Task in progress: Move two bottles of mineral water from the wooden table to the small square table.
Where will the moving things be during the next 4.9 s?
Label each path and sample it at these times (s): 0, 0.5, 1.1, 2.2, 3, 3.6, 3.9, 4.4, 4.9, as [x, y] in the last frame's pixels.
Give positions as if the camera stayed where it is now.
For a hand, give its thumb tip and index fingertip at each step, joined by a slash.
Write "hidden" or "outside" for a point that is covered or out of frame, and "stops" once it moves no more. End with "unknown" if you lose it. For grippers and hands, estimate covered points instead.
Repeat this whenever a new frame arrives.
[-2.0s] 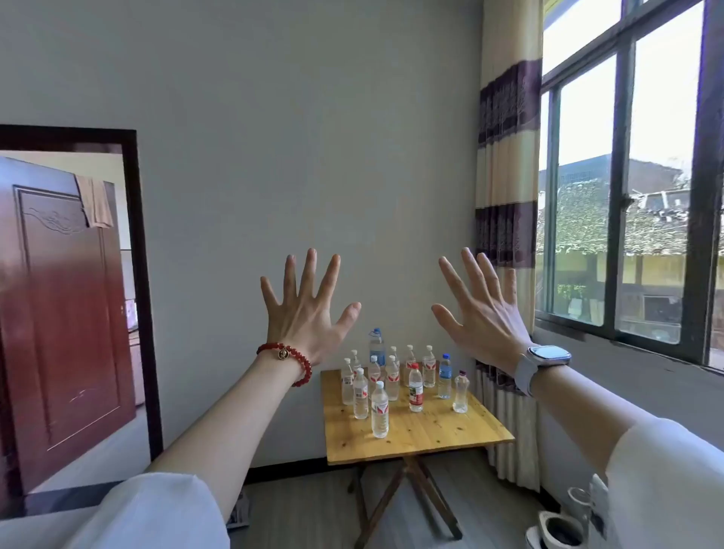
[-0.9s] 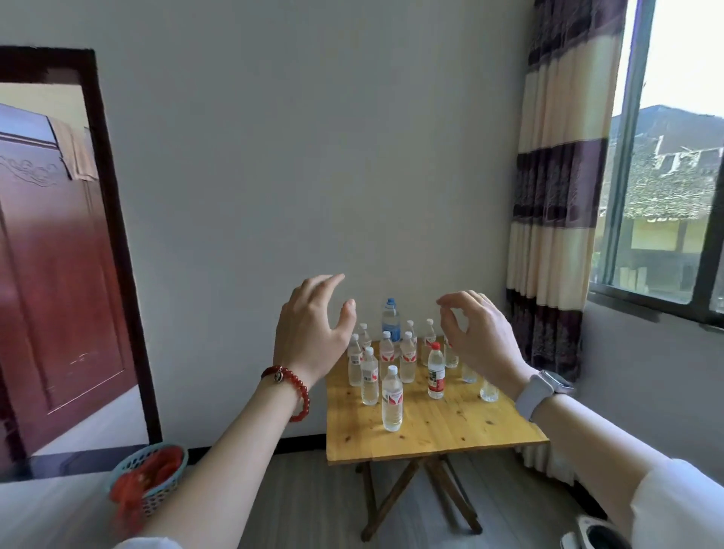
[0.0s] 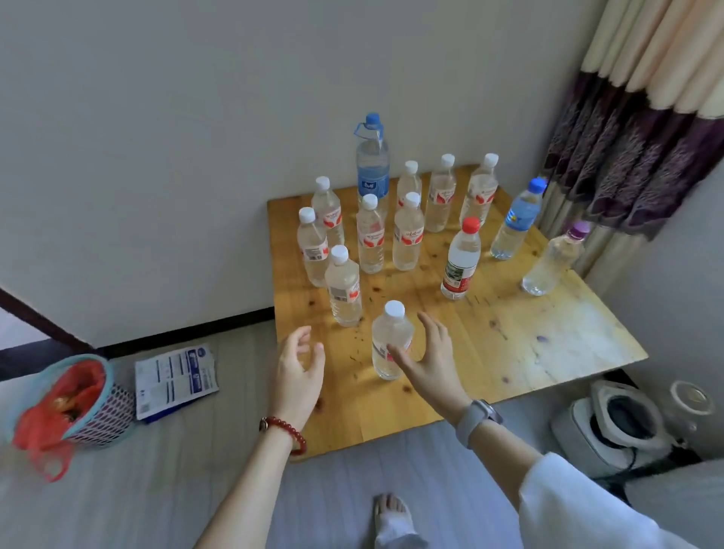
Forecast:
white-capped water bottle with red label: [390, 341] [391, 335] [420, 297] hidden hidden hidden hidden hidden hidden
white-capped water bottle with red label: [344, 288] [343, 286] [371, 273] hidden hidden hidden hidden hidden hidden
left hand: [319, 341]/[314, 325] [349, 265]/[322, 247] [388, 251]/[382, 253] unknown
right hand: [389, 346]/[418, 312] [381, 304]/[386, 297] [411, 263]/[426, 266] unknown

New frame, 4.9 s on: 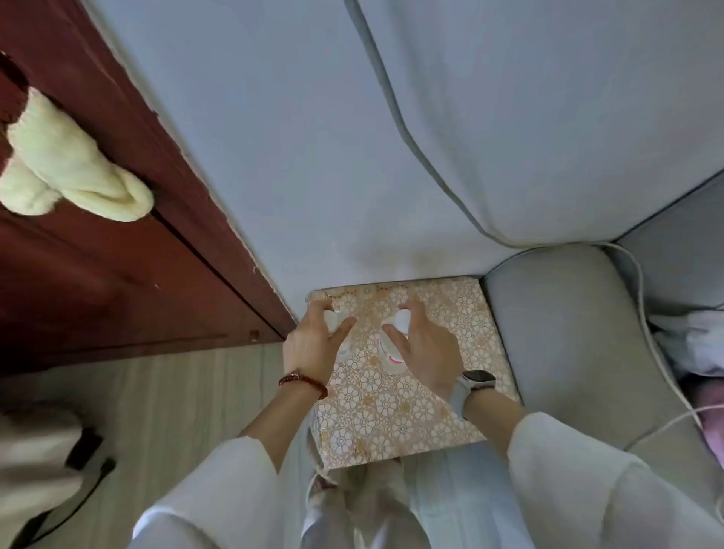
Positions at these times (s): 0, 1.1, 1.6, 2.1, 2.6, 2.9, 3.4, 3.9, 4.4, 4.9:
white-capped water bottle with red label: [395, 342] [374, 277] [367, 273] stops
white-capped water bottle with red label: [335, 331] [335, 277] stops
left hand: [351, 317]/[327, 305] [340, 283]/[324, 253] [340, 283]/[322, 254] [227, 381]/[203, 348] unknown
right hand: [385, 320]/[404, 303] [362, 272]/[380, 249] [352, 279]/[378, 248] [271, 359]/[269, 337] unknown

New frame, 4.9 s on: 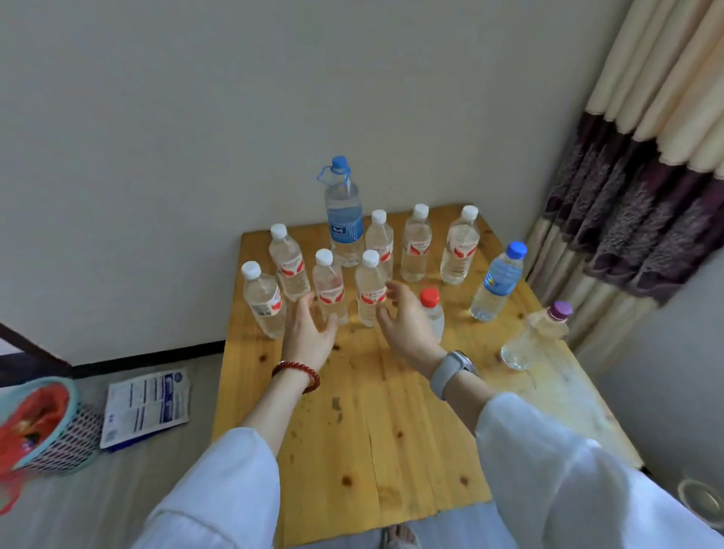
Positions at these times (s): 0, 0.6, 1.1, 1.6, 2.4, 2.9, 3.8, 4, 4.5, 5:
white-capped water bottle with red label: [329, 288] [330, 283] [326, 287] [393, 371] hidden hidden hidden hidden hidden hidden
white-capped water bottle with red label: [371, 289] [368, 283] [374, 289] [445, 418] hidden hidden hidden hidden hidden hidden
left hand: [336, 309]/[317, 288] [338, 256]/[327, 253] [336, 261]/[325, 257] [416, 353]/[405, 339] unknown
right hand: [378, 301]/[386, 281] [355, 257]/[367, 255] [364, 257]/[380, 258] [448, 370]/[470, 362] unknown

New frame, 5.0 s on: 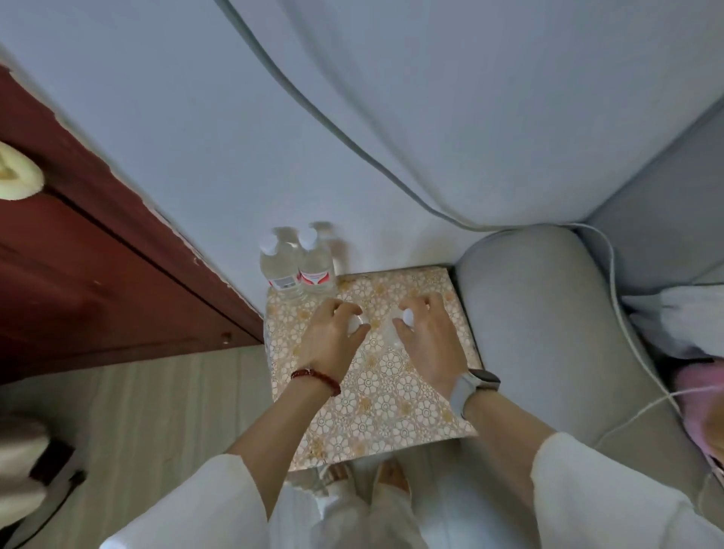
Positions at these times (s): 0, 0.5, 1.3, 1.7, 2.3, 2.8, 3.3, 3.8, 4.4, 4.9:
white-capped water bottle with red label: [355, 326] [353, 293] [365, 256] [362, 241] [359, 240] [355, 241] [352, 244] [333, 258] hidden hidden
white-capped water bottle with red label: [398, 325] [403, 303] [400, 257] [399, 256] [389, 244] [384, 245] [383, 244] [368, 254] hidden hidden
left hand: [365, 322]/[357, 309] [359, 310]/[348, 269] [379, 277]/[352, 243] [361, 270]/[343, 236] [349, 261]/[352, 223] [344, 269]/[345, 226] [344, 272]/[345, 229] [246, 364]/[222, 335] unknown
right hand: [397, 313]/[402, 301] [398, 316]/[413, 274] [381, 271]/[408, 245] [388, 269]/[416, 247] [376, 256]/[399, 247] [374, 257]/[395, 234] [369, 260]/[399, 235] [295, 325]/[292, 313] unknown

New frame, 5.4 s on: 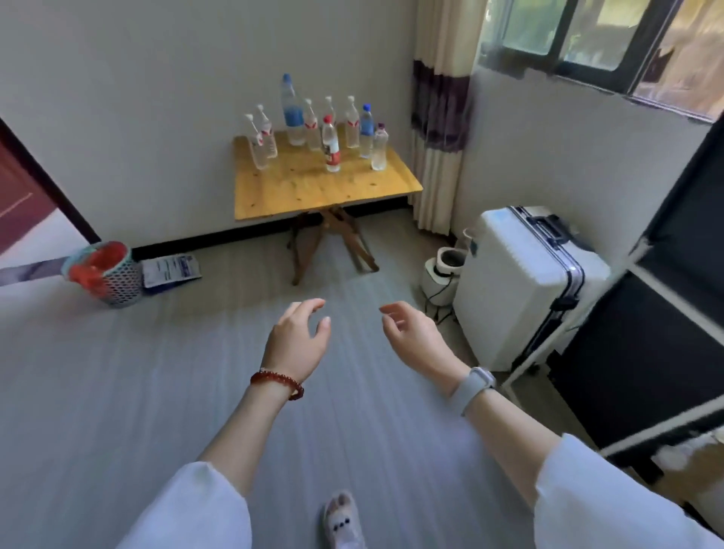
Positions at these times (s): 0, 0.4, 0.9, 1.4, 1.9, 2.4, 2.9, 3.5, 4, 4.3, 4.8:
white-capped water bottle with red label: [256, 143] [256, 143] [256, 143] [256, 143] [256, 142] [257, 135] [318, 148] [438, 257] [562, 491] outside hidden
white-capped water bottle with red label: [266, 131] [266, 131] [266, 131] [266, 131] [264, 130] [282, 129] [337, 158] [439, 282] outside outside hidden
left hand: [325, 319]/[324, 304] [304, 172]/[305, 167] [315, 122]/[314, 120] [261, 109]/[246, 105] [257, 120]/[253, 120] [259, 116]/[257, 112] [323, 125]/[324, 130] [444, 229]/[447, 231] [589, 477]/[598, 481] outside unknown
right hand: [385, 317]/[380, 311] [349, 167]/[345, 169] [341, 116]/[337, 119] [280, 102]/[281, 103] [253, 112]/[258, 115] [273, 109]/[279, 113] [328, 126]/[341, 137] [444, 225]/[450, 261] [562, 514]/outside outside unknown

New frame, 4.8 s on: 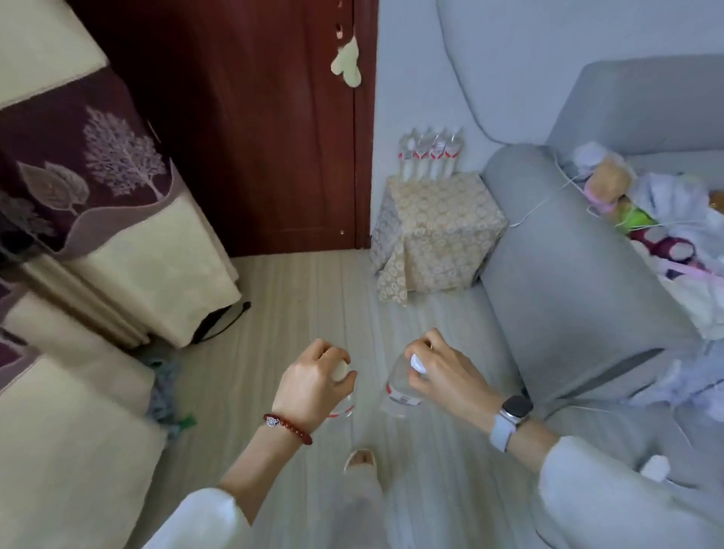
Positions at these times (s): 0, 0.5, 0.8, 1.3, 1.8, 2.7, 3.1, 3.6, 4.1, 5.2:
white-capped water bottle with red label: [340, 392] [418, 215] [439, 179] [412, 157] [408, 152] [409, 152] [411, 149] [411, 148] [413, 138] hidden
white-capped water bottle with red label: [404, 385] [463, 214] [476, 171] [434, 156] [422, 150] [425, 151] [426, 149] [426, 150] [428, 139] hidden
left hand: [353, 370]/[345, 365] [427, 199]/[423, 194] [442, 161]/[436, 158] [418, 150]/[413, 147] [413, 147]/[408, 140] [416, 150]/[407, 144] [417, 149]/[411, 142] [417, 149]/[410, 143] [415, 141]/[402, 137] [444, 530]/outside
right hand: [413, 365]/[412, 355] [470, 195]/[470, 195] [478, 155]/[480, 157] [437, 145]/[437, 145] [423, 142]/[420, 138] [424, 148]/[423, 143] [425, 146]/[423, 142] [425, 148]/[426, 144] [434, 138]/[436, 133] [395, 423]/[376, 442]

